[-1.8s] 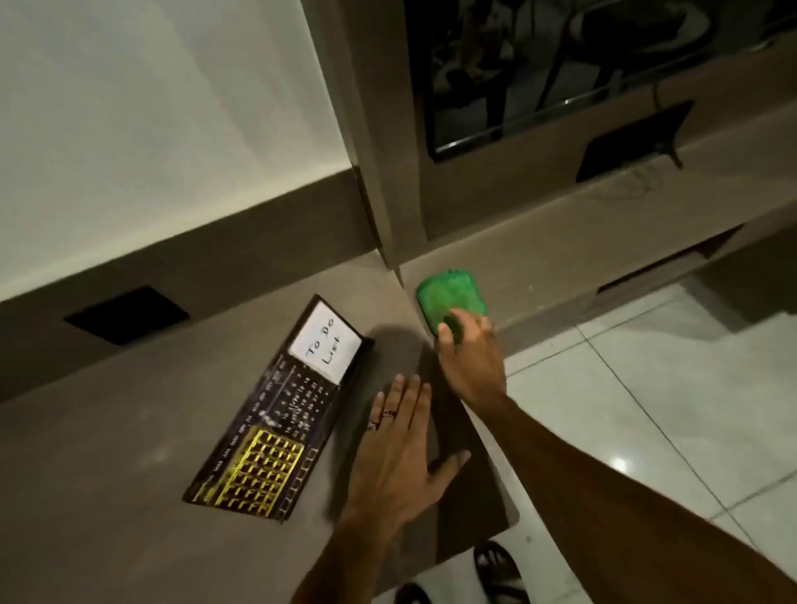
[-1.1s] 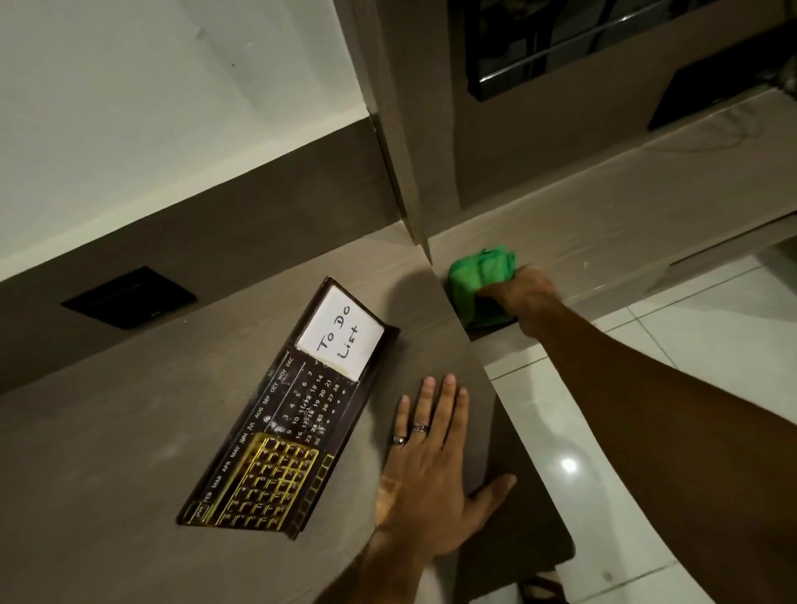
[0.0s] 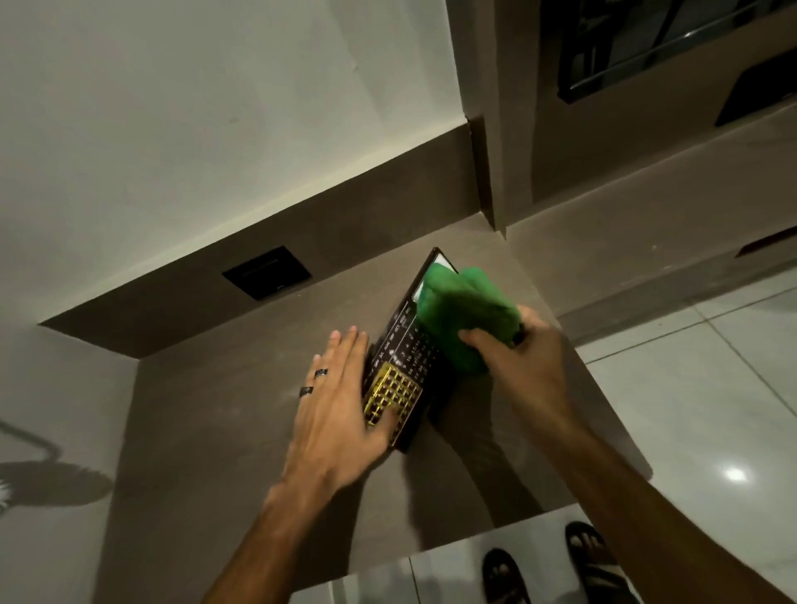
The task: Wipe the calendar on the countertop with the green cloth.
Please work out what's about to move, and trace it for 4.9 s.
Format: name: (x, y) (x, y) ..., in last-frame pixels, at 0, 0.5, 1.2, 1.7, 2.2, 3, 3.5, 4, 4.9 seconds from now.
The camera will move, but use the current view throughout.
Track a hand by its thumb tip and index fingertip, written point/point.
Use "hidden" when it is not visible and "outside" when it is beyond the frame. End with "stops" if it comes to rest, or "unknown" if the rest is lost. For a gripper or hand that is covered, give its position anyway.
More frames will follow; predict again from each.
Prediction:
green cloth: (466, 316) (414, 348) (428, 334) (429, 399) (433, 402) (413, 308) (422, 370) (420, 328) (481, 309)
left hand: (399, 407)/(361, 325) (384, 429)/(376, 332) (373, 430)/(377, 331) (386, 433)/(376, 329) (384, 429)/(375, 330) (382, 431)/(380, 331) (380, 427)/(374, 332) (382, 432)/(359, 323) (373, 425)/(374, 330)
right hand: (463, 334)/(476, 310) (435, 383)/(409, 341) (442, 358)/(419, 324) (442, 423)/(409, 398) (452, 432)/(413, 399) (434, 320)/(400, 298) (448, 408)/(417, 360) (442, 369)/(412, 318) (485, 342)/(469, 305)

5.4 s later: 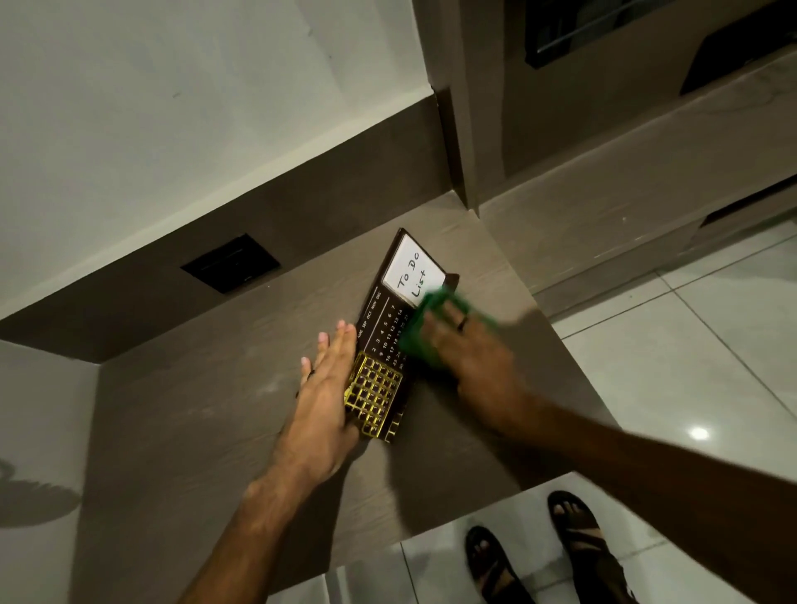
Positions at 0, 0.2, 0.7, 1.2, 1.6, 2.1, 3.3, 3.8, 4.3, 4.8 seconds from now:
green cloth: (438, 326) (409, 375) (459, 279) (432, 321) (449, 281) (457, 261) (424, 366) (425, 347) (428, 341) (414, 382)
left hand: (354, 416)/(346, 320) (359, 416)/(346, 320) (359, 416)/(347, 320) (361, 416)/(347, 320) (362, 417)/(349, 320) (361, 418)/(348, 320) (368, 419)/(348, 319) (368, 425)/(349, 318) (366, 420)/(349, 317) (373, 420)/(350, 316)
right hand: (445, 357)/(425, 319) (451, 404)/(405, 361) (487, 308)/(463, 276) (444, 350)/(422, 322) (461, 320)/(449, 274) (489, 287)/(461, 246) (455, 388)/(420, 367) (457, 371)/(421, 354) (455, 376)/(424, 355) (425, 419)/(405, 399)

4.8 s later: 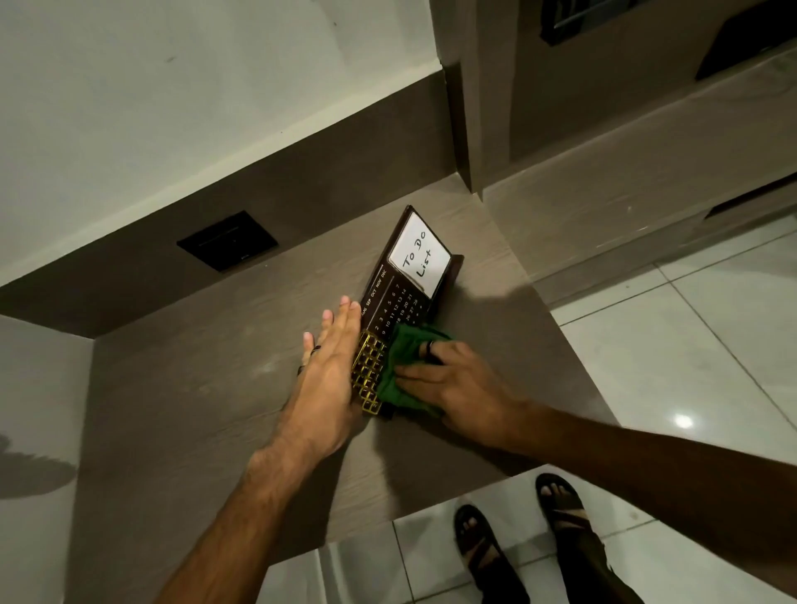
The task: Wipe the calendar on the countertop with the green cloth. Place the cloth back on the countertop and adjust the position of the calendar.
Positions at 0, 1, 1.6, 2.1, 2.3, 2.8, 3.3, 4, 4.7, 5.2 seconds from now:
green cloth: (412, 366) (409, 329) (430, 214) (397, 419) (395, 344) (416, 309) (437, 293) (434, 309) (405, 384) (524, 239)
brown and gold desk calendar: (395, 311) (391, 313) (396, 311) (394, 311) (397, 311) (391, 310) (392, 308) (391, 303) (389, 295) (398, 295)
left hand: (371, 402)/(350, 298) (379, 396)/(333, 290) (367, 393)/(351, 296) (360, 393)/(342, 296) (357, 391)/(340, 295) (362, 382)/(345, 295) (362, 383)/(345, 294) (360, 382)/(345, 289) (367, 375)/(341, 286) (431, 342)/(394, 273)
right hand: (422, 402)/(403, 383) (448, 358)/(422, 303) (458, 246)/(440, 190) (429, 461)/(390, 426) (432, 387)/(394, 327) (438, 367)/(414, 303) (453, 314)/(425, 294) (447, 340)/(418, 317) (437, 406)/(399, 388) (534, 256)/(536, 224)

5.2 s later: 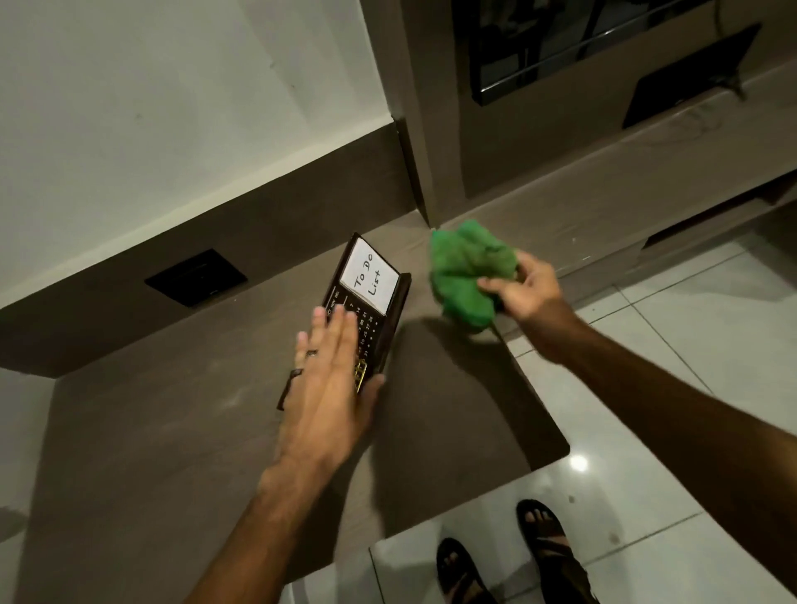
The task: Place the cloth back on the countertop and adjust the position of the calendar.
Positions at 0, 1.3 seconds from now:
green cloth: (470, 271) (482, 256)
left hand: (383, 371)/(346, 306) (349, 422)/(312, 339)
right hand: (480, 287)/(479, 257) (395, 328)/(382, 267)

